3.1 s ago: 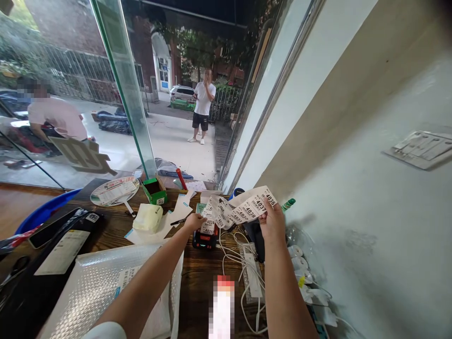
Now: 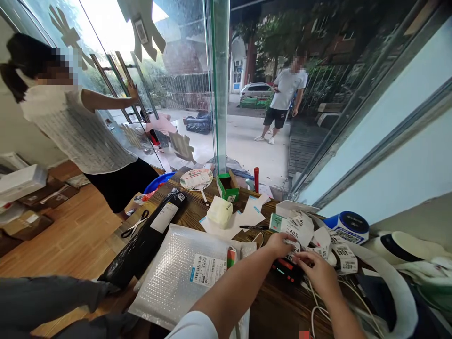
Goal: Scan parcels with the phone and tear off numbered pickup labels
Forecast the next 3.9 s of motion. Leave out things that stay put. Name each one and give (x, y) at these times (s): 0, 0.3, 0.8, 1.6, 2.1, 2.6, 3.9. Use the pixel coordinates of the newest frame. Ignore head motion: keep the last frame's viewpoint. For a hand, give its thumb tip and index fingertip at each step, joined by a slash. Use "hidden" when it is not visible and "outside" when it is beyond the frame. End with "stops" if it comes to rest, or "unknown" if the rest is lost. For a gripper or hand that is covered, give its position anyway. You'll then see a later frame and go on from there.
single numbered pickup label: hidden (282, 269) (279, 285) (263, 276) (291, 255) (291, 248) (289, 243)
right hand: (294, 256)/(294, 257) (287, 279)/(286, 278) (301, 279)/(288, 283) (270, 268)/(270, 274) (296, 256)/(297, 257) (295, 250)/(295, 251) (294, 253)/(293, 248)

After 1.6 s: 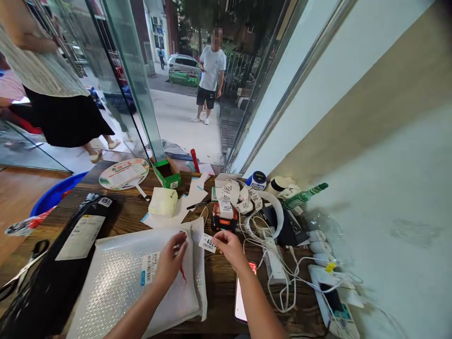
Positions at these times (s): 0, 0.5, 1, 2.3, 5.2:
single numbered pickup label: (209, 243) (228, 216) (228, 211) (227, 208) hidden
left hand: (188, 240)/(185, 234) (225, 205)/(227, 206) (226, 203)/(227, 204) (221, 215)/(227, 202) unknown
right hand: (212, 235)/(215, 238) (231, 216)/(232, 215) (230, 211)/(231, 211) (230, 213)/(229, 210) unknown

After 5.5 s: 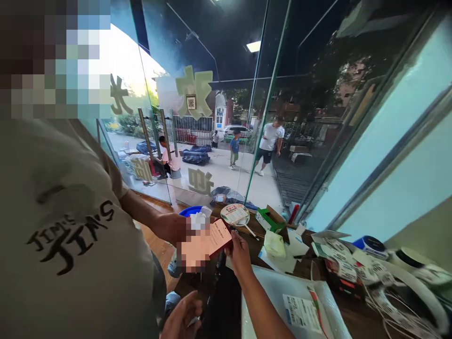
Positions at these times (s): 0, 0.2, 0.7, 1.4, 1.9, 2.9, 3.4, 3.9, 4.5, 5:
smartphone in red case: (206, 245) (244, 286) (365, 334) outside outside outside hidden hidden (205, 248) (205, 248)
right hand: (229, 231)/(226, 239) (255, 249)/(251, 259) (324, 326)/(297, 306) outside/(314, 322) outside/(321, 327) (369, 316)/(319, 290) outside outside outside outside/(343, 328)

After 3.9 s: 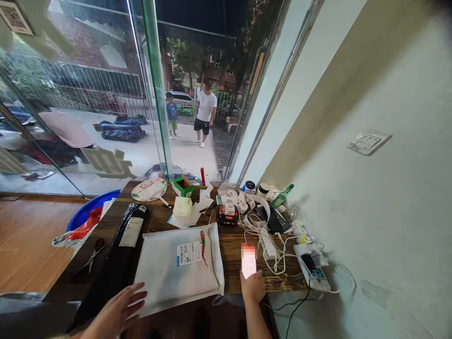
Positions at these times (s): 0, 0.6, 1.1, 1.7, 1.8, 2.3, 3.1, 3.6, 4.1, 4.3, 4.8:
smartphone with bright screen: (249, 262) (206, 276) (175, 278) (170, 283) (170, 282) (170, 285) (170, 281) (168, 283) (168, 283) (166, 282) (172, 282)
left hand: (122, 285)/(131, 280) (177, 272)/(188, 262) (155, 334)/(155, 265) (141, 330)/(153, 268) (140, 331)/(154, 268) (139, 328)/(154, 268) (136, 333)/(155, 268) (131, 334)/(155, 268) (132, 334)/(147, 269) (132, 332)/(151, 267) (141, 331)/(157, 269)
right hand: (241, 269)/(260, 272) (197, 295)/(205, 273) (181, 274)/(178, 261) (173, 272)/(168, 264) (172, 274)/(166, 267) (174, 268)/(170, 263) (168, 272)/(164, 261) (174, 275)/(163, 270) (164, 289)/(163, 273) (162, 295)/(162, 271) (165, 261)/(168, 253)

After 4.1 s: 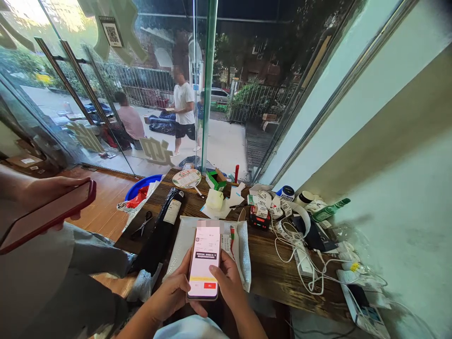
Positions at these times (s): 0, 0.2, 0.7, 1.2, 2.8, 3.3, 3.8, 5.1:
smartphone with bright screen: (205, 262) (204, 261) (208, 263) (205, 263) hidden (274, 272) stops
smartphone in red case: (48, 216) (48, 216) (48, 216) (48, 216) (48, 216) (181, 209) (220, 250) (207, 289)
left hand: (186, 291)/(193, 244) (186, 289)/(196, 244) (192, 291)/(200, 247) (189, 285)/(197, 246) (98, 203)/(120, 204) (161, 239)/(188, 237) (181, 253)/(204, 250) (177, 264)/(199, 260)
right hand: (210, 266)/(207, 252) (209, 270)/(207, 250) (212, 243)/(211, 237) (215, 242)/(210, 235) unknown

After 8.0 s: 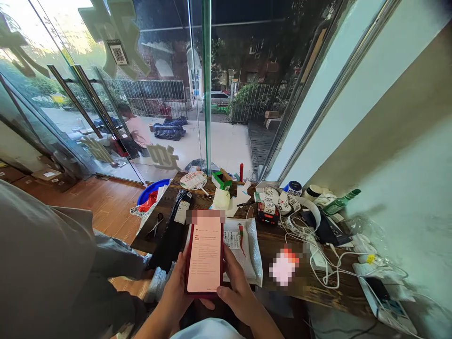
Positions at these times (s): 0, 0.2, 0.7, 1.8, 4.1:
smartphone in red case: (206, 255) (205, 255) (207, 255) (208, 255) (168, 229)
left hand: (186, 252)/(191, 240) (186, 251)/(191, 240) (192, 251)/(194, 240) (190, 249)/(193, 240) (144, 233)/(160, 223)
right hand: (219, 285)/(222, 244) (217, 286)/(220, 242) (225, 279)/(221, 244) (218, 281)/(217, 245) (159, 256)/(157, 226)

